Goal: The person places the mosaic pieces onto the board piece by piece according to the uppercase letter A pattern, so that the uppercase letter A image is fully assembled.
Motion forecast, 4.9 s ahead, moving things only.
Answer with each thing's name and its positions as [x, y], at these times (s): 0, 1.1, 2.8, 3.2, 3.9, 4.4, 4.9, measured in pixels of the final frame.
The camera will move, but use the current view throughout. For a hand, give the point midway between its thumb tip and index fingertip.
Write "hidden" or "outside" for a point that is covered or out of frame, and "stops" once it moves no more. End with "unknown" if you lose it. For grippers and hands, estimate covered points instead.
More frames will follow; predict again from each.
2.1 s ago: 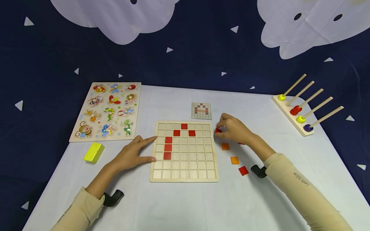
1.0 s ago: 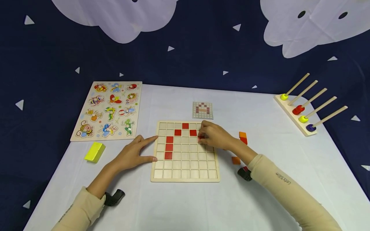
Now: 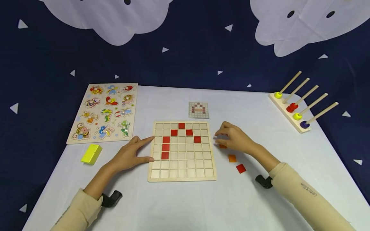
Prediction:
red square mosaic tile: hidden [239, 139] [209, 144] [200, 146] stops
right hand: [216, 140] [243, 141] [213, 146] [203, 148] [200, 149] [214, 154] [234, 164]

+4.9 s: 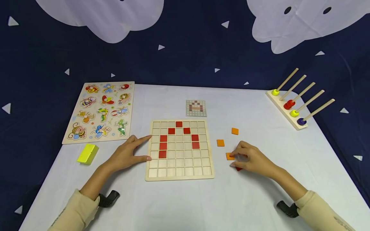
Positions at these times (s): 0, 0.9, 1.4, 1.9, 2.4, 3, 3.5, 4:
red square mosaic tile: [239, 168] [239, 166] [226, 163] [206, 158] [197, 152] stops
right hand: [232, 162] [239, 169] [226, 166] [206, 162] [196, 155] [195, 155] [214, 145] [222, 144]

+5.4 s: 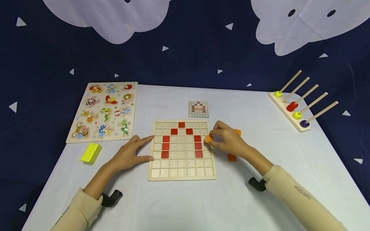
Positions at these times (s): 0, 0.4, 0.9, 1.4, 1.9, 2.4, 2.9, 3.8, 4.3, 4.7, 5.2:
orange square mosaic tile: [209, 139] [202, 137] [194, 137] [187, 137] [178, 142] [174, 147] stops
orange square mosaic tile: [232, 157] [232, 157] [232, 157] [232, 157] [232, 157] [232, 157] [232, 157] [232, 157] [231, 158] [228, 157] [198, 149]
right hand: [210, 141] [203, 139] [195, 138] [188, 138] [179, 144] [175, 148] [174, 148] [211, 144] [232, 160] [229, 159] [200, 150]

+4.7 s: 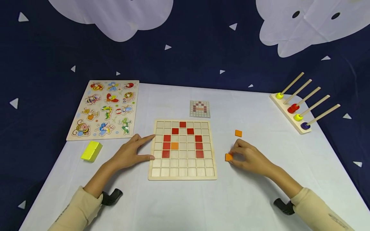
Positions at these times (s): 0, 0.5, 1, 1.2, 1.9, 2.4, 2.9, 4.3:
orange square mosaic tile: [229, 157] [199, 149] [184, 146] stops
orange square mosaic tile: [238, 133] [238, 133] [238, 133] [238, 133] [238, 133] [238, 133] [235, 134] [192, 146]
right hand: [230, 159] [201, 151] [185, 147] [184, 147] [209, 136] [238, 133] [235, 135] [191, 146]

